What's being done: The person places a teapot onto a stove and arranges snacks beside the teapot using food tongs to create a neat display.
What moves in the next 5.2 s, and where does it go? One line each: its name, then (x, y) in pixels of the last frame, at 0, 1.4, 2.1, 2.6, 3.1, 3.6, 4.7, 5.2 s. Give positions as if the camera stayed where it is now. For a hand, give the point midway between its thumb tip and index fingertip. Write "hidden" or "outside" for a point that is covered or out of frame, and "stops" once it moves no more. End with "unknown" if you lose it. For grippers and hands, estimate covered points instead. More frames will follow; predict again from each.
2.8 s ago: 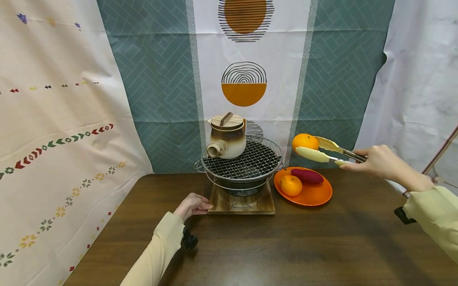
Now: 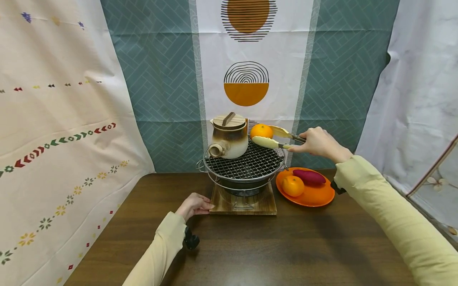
yellow-tipped food tongs: (281, 140) (277, 141) (278, 140) (281, 138) (291, 135) (304, 134) (328, 156) (328, 168)
right hand: (292, 146) (288, 149) (289, 147) (292, 146) (302, 146) (316, 146) (339, 169) (336, 180)

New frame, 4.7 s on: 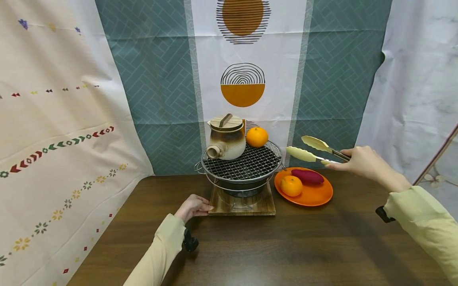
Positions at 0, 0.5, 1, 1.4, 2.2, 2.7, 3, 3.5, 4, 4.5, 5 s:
yellow-tipped food tongs: (323, 154) (324, 167) (323, 175) (320, 179) (315, 184) (311, 186) (309, 188) (309, 189) (309, 189) (311, 187) (316, 182)
orange: (291, 186) (291, 186) (291, 186) (291, 186) (291, 186) (291, 186) (291, 186) (291, 184) (292, 184) (293, 181) (297, 175)
right hand: (334, 167) (332, 178) (333, 185) (329, 189) (323, 193) (321, 195) (322, 197) (319, 198) (320, 199) (321, 196) (326, 192)

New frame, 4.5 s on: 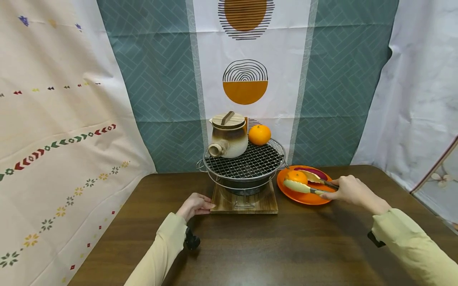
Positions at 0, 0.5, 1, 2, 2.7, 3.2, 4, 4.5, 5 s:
yellow-tipped food tongs: (315, 186) (320, 181) (327, 173) (331, 158) (328, 150) (321, 146) (308, 146) (300, 148) (299, 150)
orange: (296, 180) (300, 174) (305, 166) (309, 150) (303, 141) (296, 138) (283, 140) (275, 143) (274, 145)
right hand: (324, 196) (330, 192) (337, 184) (342, 166) (339, 156) (332, 153) (318, 152) (311, 153) (309, 154)

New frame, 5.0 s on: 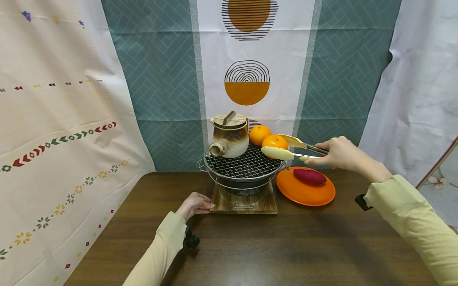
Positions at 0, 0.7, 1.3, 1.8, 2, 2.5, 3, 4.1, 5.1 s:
yellow-tipped food tongs: (300, 151) (297, 152) (298, 152) (302, 145) (305, 140) (313, 135) (323, 136) (339, 152) (338, 169)
right hand: (310, 155) (307, 157) (308, 156) (311, 154) (314, 152) (323, 148) (331, 150) (351, 167) (349, 180)

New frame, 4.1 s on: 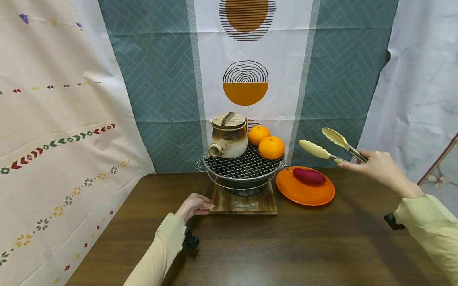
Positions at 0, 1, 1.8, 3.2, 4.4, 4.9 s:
yellow-tipped food tongs: (339, 152) (337, 168) (332, 176) (329, 181) (331, 179) (334, 175)
purple sweet potato: (309, 176) (309, 176) (309, 176) (309, 176) (309, 171) (310, 165)
right hand: (350, 166) (349, 180) (343, 187) (338, 191) (339, 190) (341, 186)

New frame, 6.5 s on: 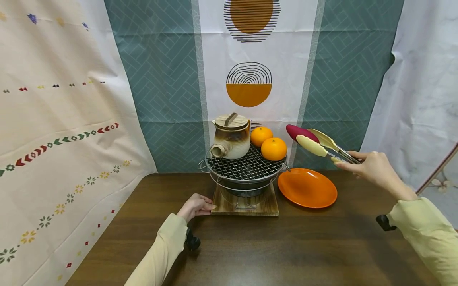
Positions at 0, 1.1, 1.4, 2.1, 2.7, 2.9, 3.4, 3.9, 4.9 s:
yellow-tipped food tongs: (333, 150) (317, 144) (313, 149) (303, 161) (293, 166) (290, 167) (286, 166) (284, 166) (285, 160)
purple sweet potato: (302, 135) (281, 129) (274, 135) (262, 152) (254, 161) (252, 163) (249, 163) stops
right hand: (341, 161) (328, 153) (324, 157) (315, 165) (304, 171) (301, 172) (295, 172) (292, 172) (296, 166)

